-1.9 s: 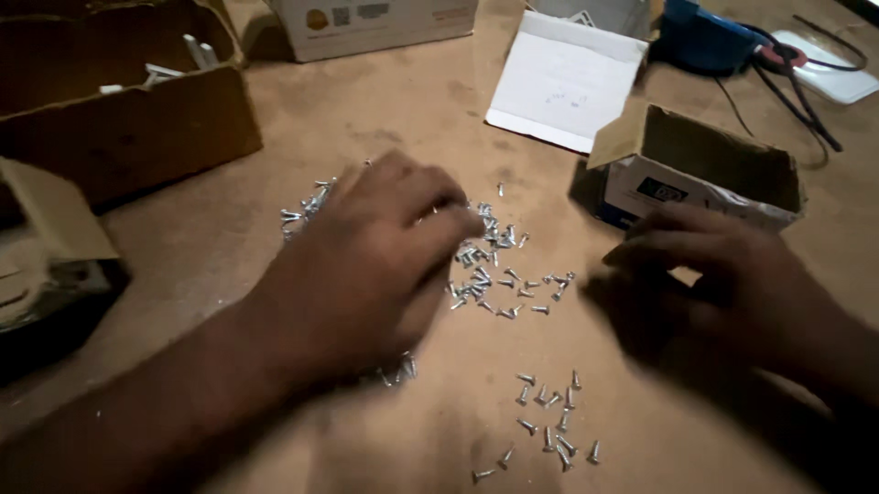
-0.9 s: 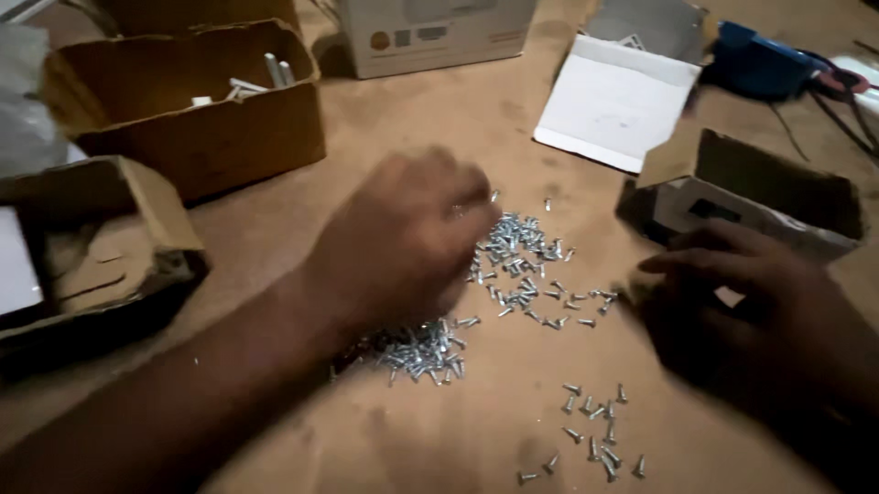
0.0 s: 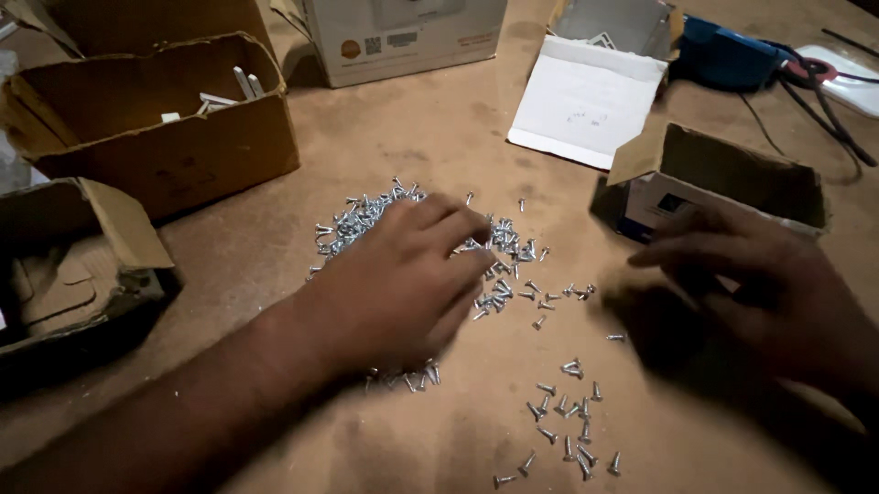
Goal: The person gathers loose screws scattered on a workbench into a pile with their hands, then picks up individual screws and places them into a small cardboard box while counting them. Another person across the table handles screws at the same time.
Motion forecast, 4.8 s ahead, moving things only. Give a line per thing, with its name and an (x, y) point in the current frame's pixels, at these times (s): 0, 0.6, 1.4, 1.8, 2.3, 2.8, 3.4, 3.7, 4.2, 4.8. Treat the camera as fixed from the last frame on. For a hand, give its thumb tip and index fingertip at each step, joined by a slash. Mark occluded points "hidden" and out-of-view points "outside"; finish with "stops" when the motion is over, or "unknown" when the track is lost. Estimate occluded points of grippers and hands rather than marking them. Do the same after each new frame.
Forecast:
large pile of silver screws: (391, 268) (399, 265) (412, 292) (407, 284) (413, 264) (407, 258) stops
left hand: (473, 291)/(485, 262) (496, 293)/(491, 237) (443, 248)/(457, 204) (416, 243)/(421, 201) (482, 328)/(507, 296) (473, 378)/(475, 367) (486, 381)/(488, 369) (501, 382)/(504, 369) (523, 397)/(515, 370) (494, 351)/(496, 330)
right hand: (690, 294)/(634, 263) (576, 291)/(559, 250) (548, 455)/(483, 371) (546, 457)/(489, 386) (668, 299)/(641, 284) (664, 365)/(635, 337) (665, 388)/(623, 358) (667, 338)/(624, 309) (629, 348)/(595, 326) (608, 323)/(584, 299)

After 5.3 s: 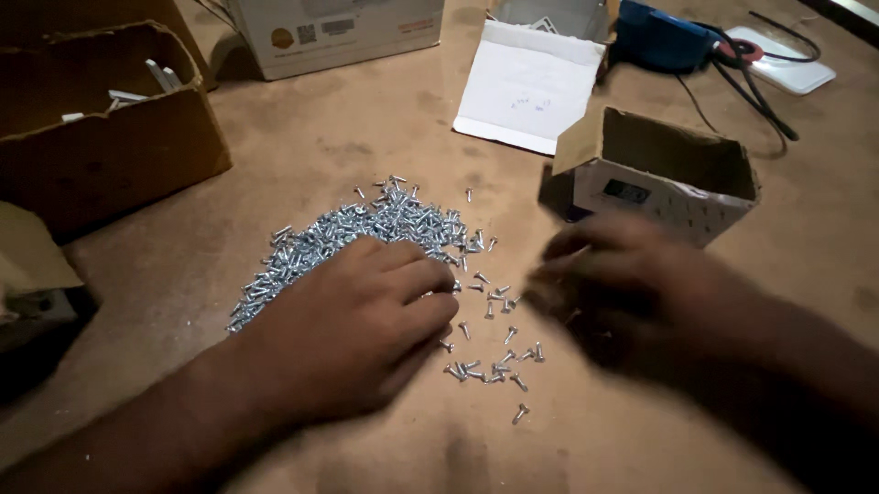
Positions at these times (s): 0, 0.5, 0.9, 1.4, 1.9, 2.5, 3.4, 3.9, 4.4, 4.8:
large pile of silver screws: (343, 236) (343, 236) (343, 236) (343, 236) (343, 236) (343, 264) (384, 270) (363, 241) (335, 255) (339, 304)
left hand: (440, 344)/(447, 318) (443, 361)/(447, 344) (439, 403)/(476, 388) (398, 347)/(434, 332) (431, 354)/(459, 339) (403, 282)/(408, 262) (435, 270)/(440, 225) (450, 326)/(469, 282) (536, 350)/(549, 265) (413, 243)/(416, 193)
right hand: (579, 318)/(544, 278) (723, 203)/(704, 208) (609, 339)/(570, 317) (701, 221)/(684, 211) (610, 365)/(567, 341) (640, 272)/(614, 254) (629, 270)/(610, 241) (552, 388)/(529, 368) (643, 244)/(620, 223) (641, 262)/(614, 245)

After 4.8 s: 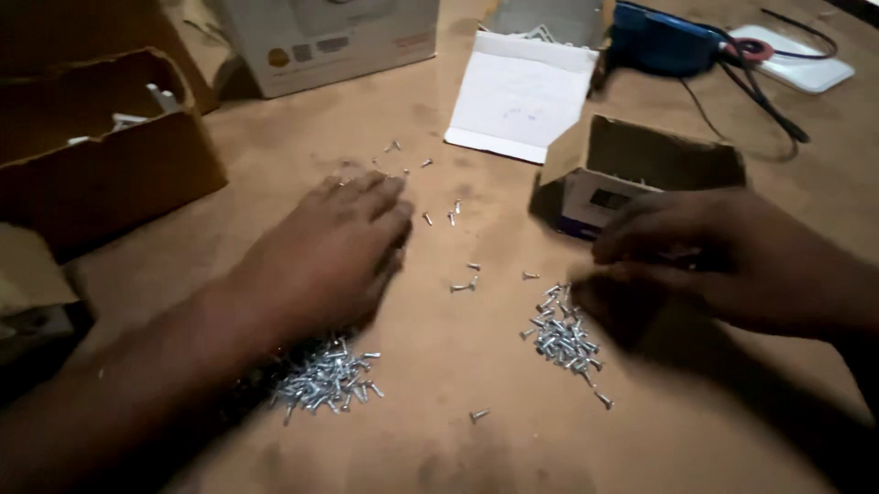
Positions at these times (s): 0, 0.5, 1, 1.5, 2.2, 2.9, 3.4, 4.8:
large pile of silver screws: (316, 322) (305, 285) stops
small bunch of silver screws: (563, 336) (564, 333) (488, 378) hidden hidden hidden (583, 276) (583, 276)
small white and blue cardboard screw box: (648, 178) (648, 178) (648, 178) (648, 178) (648, 178) (648, 178) (649, 190) (657, 159)
left hand: (397, 259)/(402, 208) (563, 390)/(600, 341) (460, 402)/(479, 360) (512, 440)/(531, 419) (450, 436)/(461, 419) (462, 377)/(479, 357) (497, 274)/(502, 250) (524, 399)/(528, 387)
right hand: (633, 276)/(605, 259) (641, 291)/(608, 282) (604, 407)/(581, 379) (595, 318)/(576, 305) (625, 263)/(606, 227) (594, 326)/(548, 304) (743, 202)/(723, 188) (581, 299)/(591, 272)

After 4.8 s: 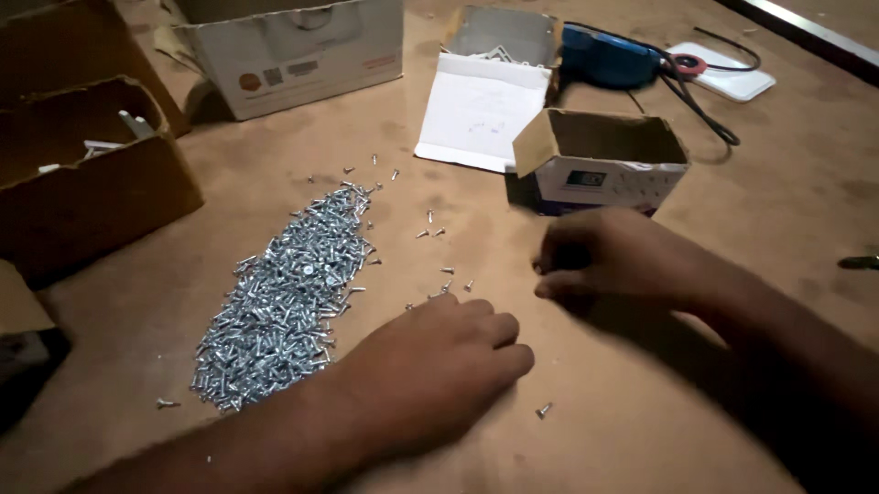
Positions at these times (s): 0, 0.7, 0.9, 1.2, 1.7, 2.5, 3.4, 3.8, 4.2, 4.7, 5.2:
left hand: (499, 388)/(502, 376) (510, 299)/(511, 284) (478, 384)/(466, 372) (436, 343)/(437, 342) (462, 351)/(465, 351) (484, 288)/(483, 282) (420, 316)/(422, 315) (409, 287)/(414, 272) (431, 407)/(426, 381) (433, 397)/(424, 390) (429, 398)/(430, 389)
right hand: (548, 295)/(556, 270) (646, 349)/(597, 334) (559, 428)/(548, 417) (575, 312)/(575, 307) (659, 189)/(669, 187) (616, 206)/(640, 191) (580, 307)/(551, 297) (485, 364)/(440, 312) (557, 364)/(518, 372) (595, 327)/(554, 316) (594, 298)/(570, 281)

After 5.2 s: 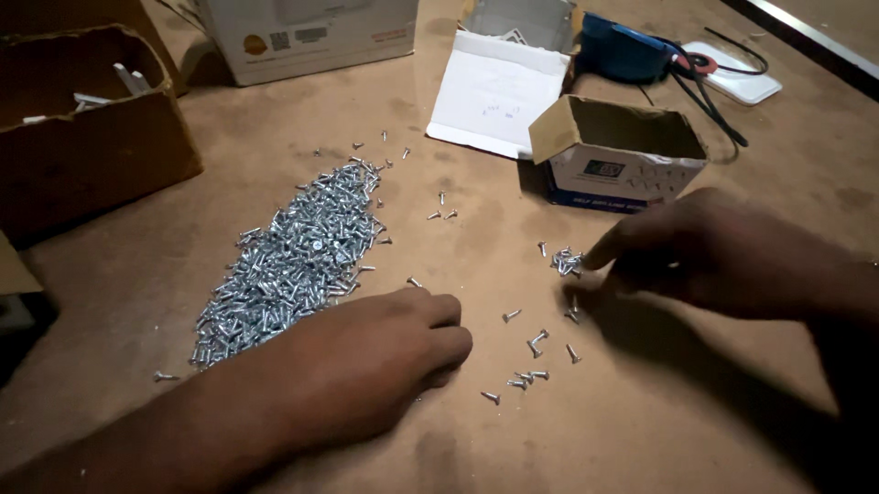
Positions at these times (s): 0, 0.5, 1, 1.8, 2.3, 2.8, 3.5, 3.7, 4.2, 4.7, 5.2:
small bunch of silver screws: (567, 261) (559, 255) (559, 255) (559, 255) (559, 255) (559, 255) (559, 255) (559, 255) (556, 257) (553, 251) (541, 256)
left hand: (441, 381)/(442, 372) (431, 379)/(435, 374) (431, 363)/(430, 355) (407, 330)/(419, 324) (410, 331)/(418, 322) (407, 334)/(417, 325) (403, 343)/(403, 336) (406, 338)/(411, 332) (409, 328)/(411, 320) stops
right hand: (608, 288)/(583, 270) (619, 311)/(567, 300) (570, 331)/(545, 325) (593, 306)/(551, 282) (553, 311)/(517, 292) (571, 311)/(536, 290) (600, 346)/(563, 328) (574, 337)/(534, 323) (602, 295)/(569, 283) (604, 300)/(566, 276) (568, 372)/(528, 357)

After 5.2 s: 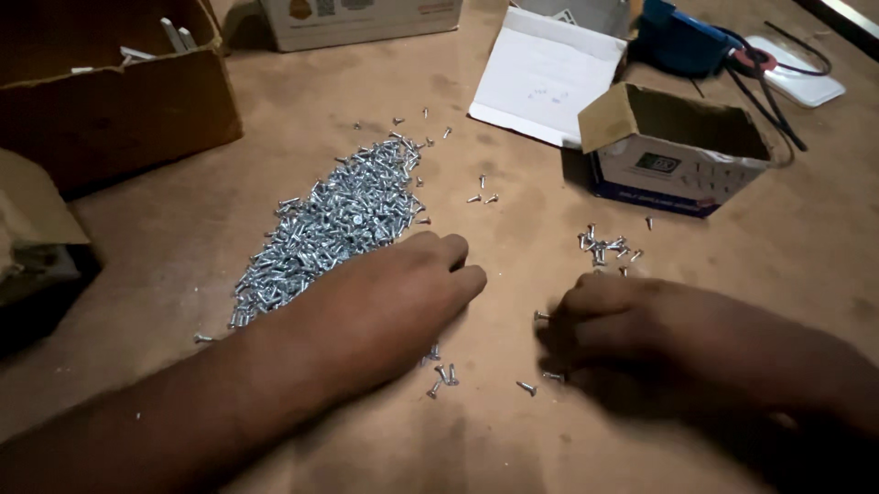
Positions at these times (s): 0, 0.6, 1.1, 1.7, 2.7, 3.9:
left hand: (446, 312)/(445, 304) (442, 310)/(450, 297) (442, 309)/(447, 303) (468, 293)/(491, 278) (416, 289)/(423, 289) (406, 347)/(418, 322)
right hand: (607, 369)/(565, 351) (603, 348)/(578, 321) (570, 424)/(528, 404) (597, 312)/(579, 280) (579, 326)/(527, 285) (516, 420)/(447, 397)

